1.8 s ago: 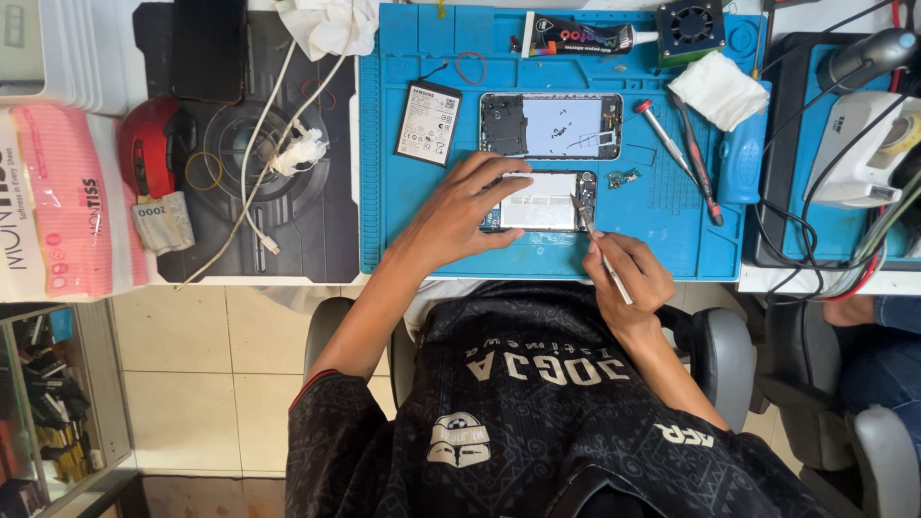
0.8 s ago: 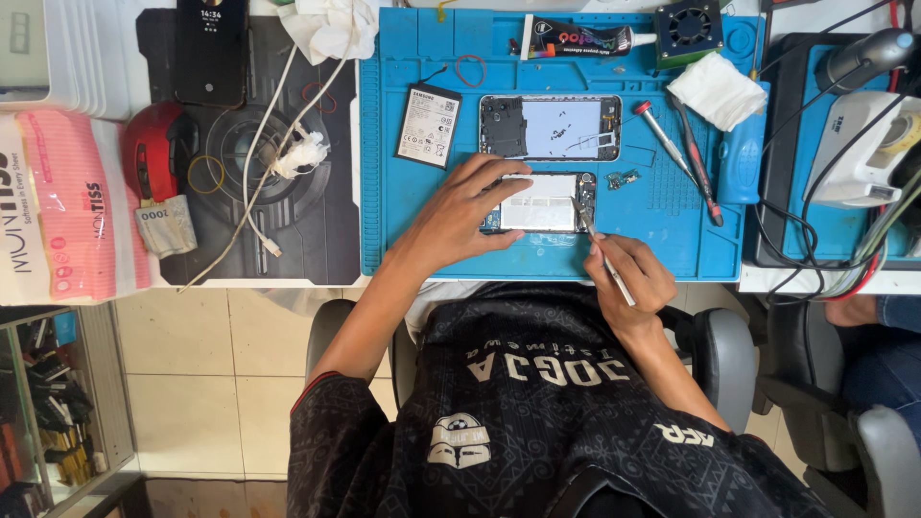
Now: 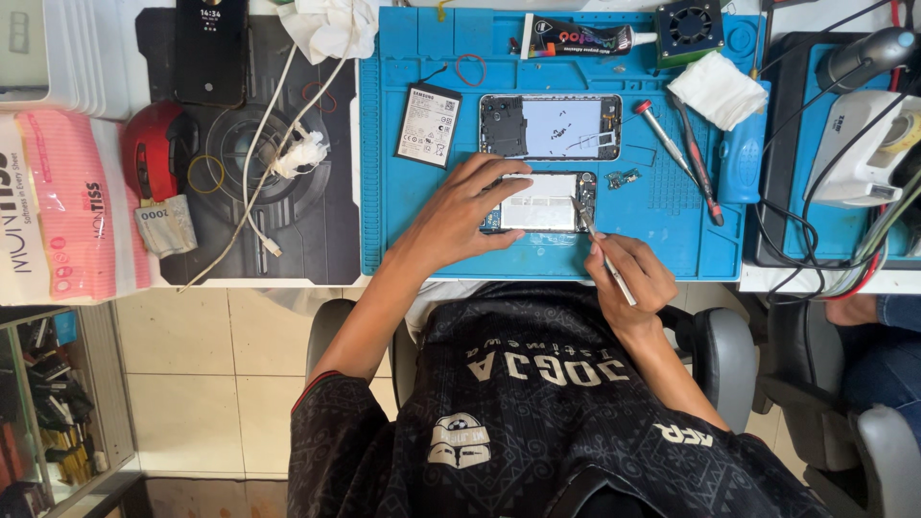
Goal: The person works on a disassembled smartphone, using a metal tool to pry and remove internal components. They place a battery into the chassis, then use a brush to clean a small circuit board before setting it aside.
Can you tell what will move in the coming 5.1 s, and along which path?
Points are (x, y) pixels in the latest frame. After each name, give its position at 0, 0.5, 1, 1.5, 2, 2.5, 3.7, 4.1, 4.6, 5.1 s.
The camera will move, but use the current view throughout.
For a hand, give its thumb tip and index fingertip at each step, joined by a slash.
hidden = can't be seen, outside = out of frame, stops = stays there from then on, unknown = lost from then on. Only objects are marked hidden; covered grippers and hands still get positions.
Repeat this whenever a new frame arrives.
white adhesive backing strip: hidden hidden hidden hidden hidden hidden (564, 186) (567, 187) (553, 173) (531, 150)
left hand: (519, 237)/(527, 188) (518, 237)/(527, 189) (519, 239)/(528, 188) (519, 237)/(528, 188) (519, 238)/(528, 188) (520, 238)/(529, 188) (558, 198)/(552, 184) (557, 196)/(553, 180) (547, 176)/(540, 170) (530, 143)/(524, 142)

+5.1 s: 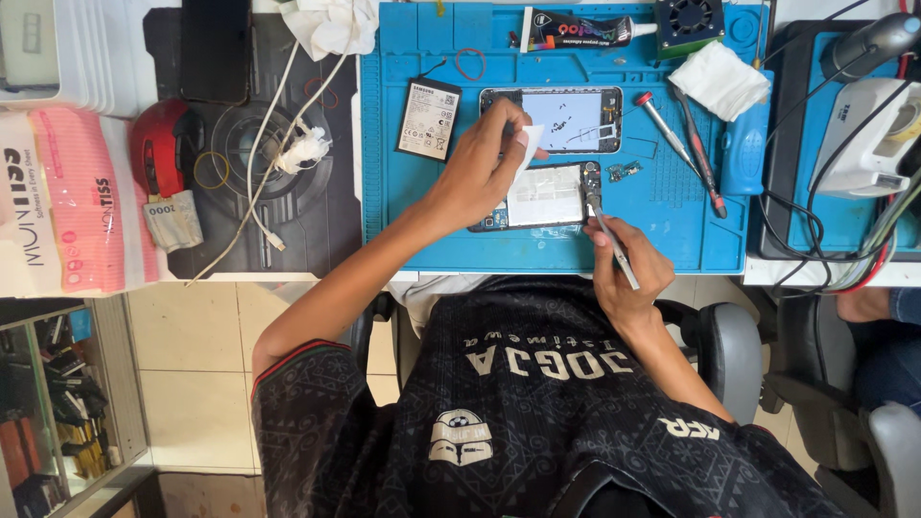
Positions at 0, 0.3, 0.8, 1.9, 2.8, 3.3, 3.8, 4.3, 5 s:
silver metal blade tool: (613, 245) (646, 227) (655, 145) (648, 142) stops
white adhesive backing strip: (530, 142) (493, 118) (428, 193) (401, 179) stops
left hand: (528, 136)/(522, 135) (492, 127)/(483, 123) (439, 203)/(428, 201) (492, 238)/(490, 151) (493, 238)/(491, 154) stops
right hand: (597, 226)/(606, 216) (622, 212)/(626, 199) (623, 164)/(622, 151) (619, 163)/(622, 157) stops

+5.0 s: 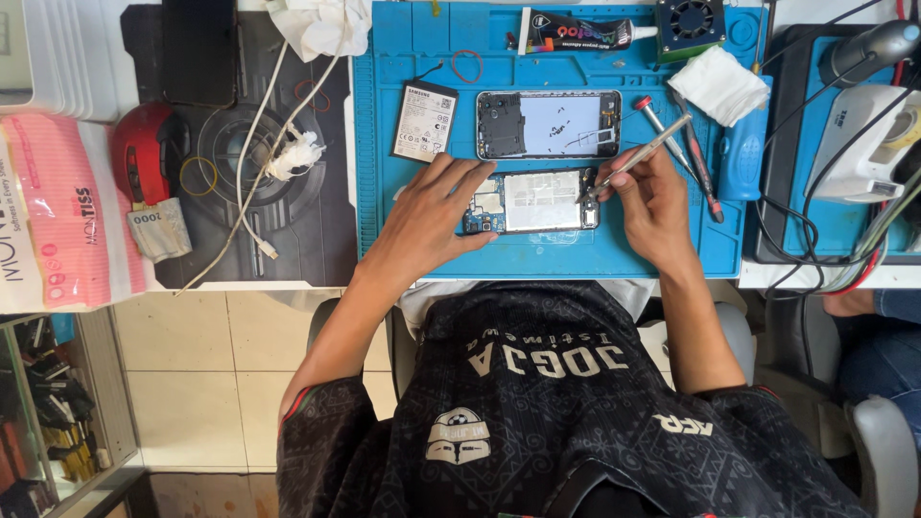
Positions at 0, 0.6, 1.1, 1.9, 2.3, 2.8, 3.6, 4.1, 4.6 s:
left hand: (491, 242)/(488, 163) (492, 241)/(489, 165) (541, 216)/(550, 202) (570, 210)/(565, 203) (570, 207)/(569, 195) (565, 209)/(565, 197) (562, 203)/(558, 194) stops

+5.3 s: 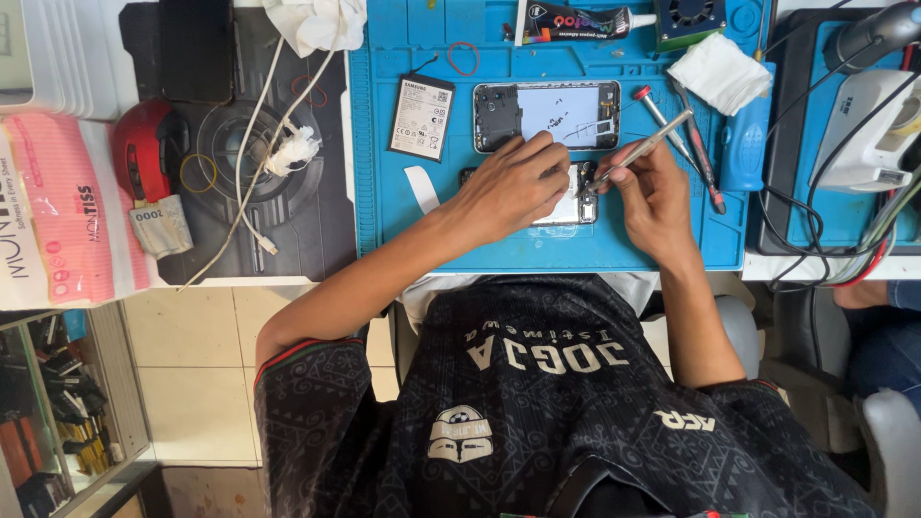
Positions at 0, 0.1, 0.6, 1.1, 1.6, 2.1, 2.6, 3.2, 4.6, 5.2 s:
silver metal blade tool: (645, 145) (645, 146) (642, 147) (641, 146) (646, 142) (649, 142) (652, 138) (674, 132) (674, 168) (653, 165)
opened smartphone chassis: (553, 204) (553, 204) (553, 204) (553, 204) (553, 204) (547, 203) (547, 199) (541, 188) (507, 191) (507, 191)
white adhesive backing strip: hidden hidden hidden hidden hidden hidden (566, 207) (569, 193) (396, 176) (396, 176)
left hand: (561, 196)/(555, 190) (560, 196)/(554, 191) (559, 197)/(554, 190) (558, 209)/(563, 199) (549, 203)/(567, 192) (541, 198)/(561, 190) (555, 200)/(567, 183) (552, 194)/(562, 179) (367, 139)/(365, 134) (440, 131)/(375, 30)
right hand: (612, 167)/(615, 161) (611, 167)/(615, 161) (608, 168)/(613, 163) (608, 168)/(611, 162) (610, 165)/(615, 159) (614, 162)/(618, 156) (617, 159)/(624, 151) (637, 148)/(644, 141) (659, 188)/(683, 178) (646, 189)/(669, 164)

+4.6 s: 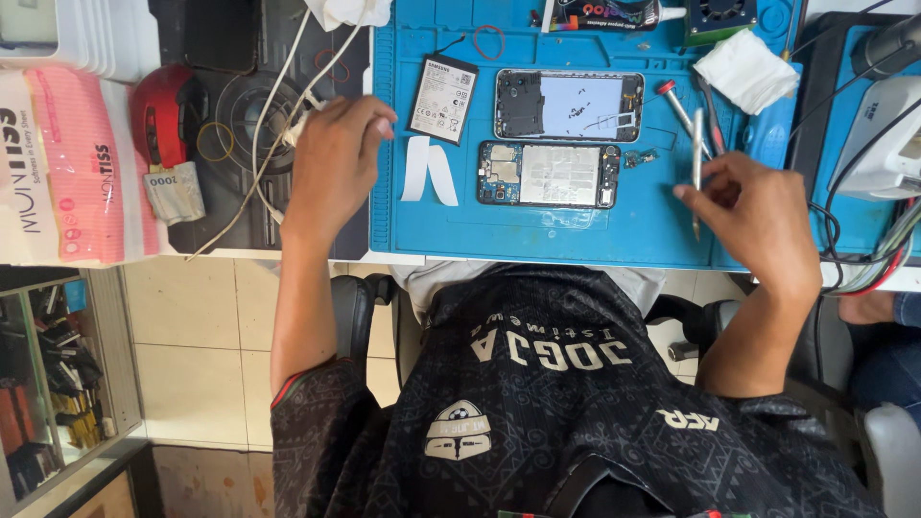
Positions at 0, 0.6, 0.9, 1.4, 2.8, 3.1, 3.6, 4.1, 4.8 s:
silver metal blade tool: (696, 170) (677, 167) (683, 137) stops
Samsung phone battery: (442, 99) (448, 96) (493, 93) (580, 130) (563, 183) stops
left hand: (390, 122)/(389, 117) (461, 119)/(405, 11) (506, 130)/(450, 2) (569, 171)/(516, 30) (513, 224)/(542, 152) (515, 224)/(544, 153) (516, 223)/(544, 149) (515, 223)/(546, 154) (514, 223)/(544, 159)
right hand: (681, 190)/(705, 180) (666, 190)/(692, 166) (642, 179)/(662, 157) (622, 129)/(631, 103) (596, 171)/(592, 155) (596, 171)/(592, 155) (597, 171)/(593, 156) (596, 172)/(592, 154) (591, 178)/(591, 156)

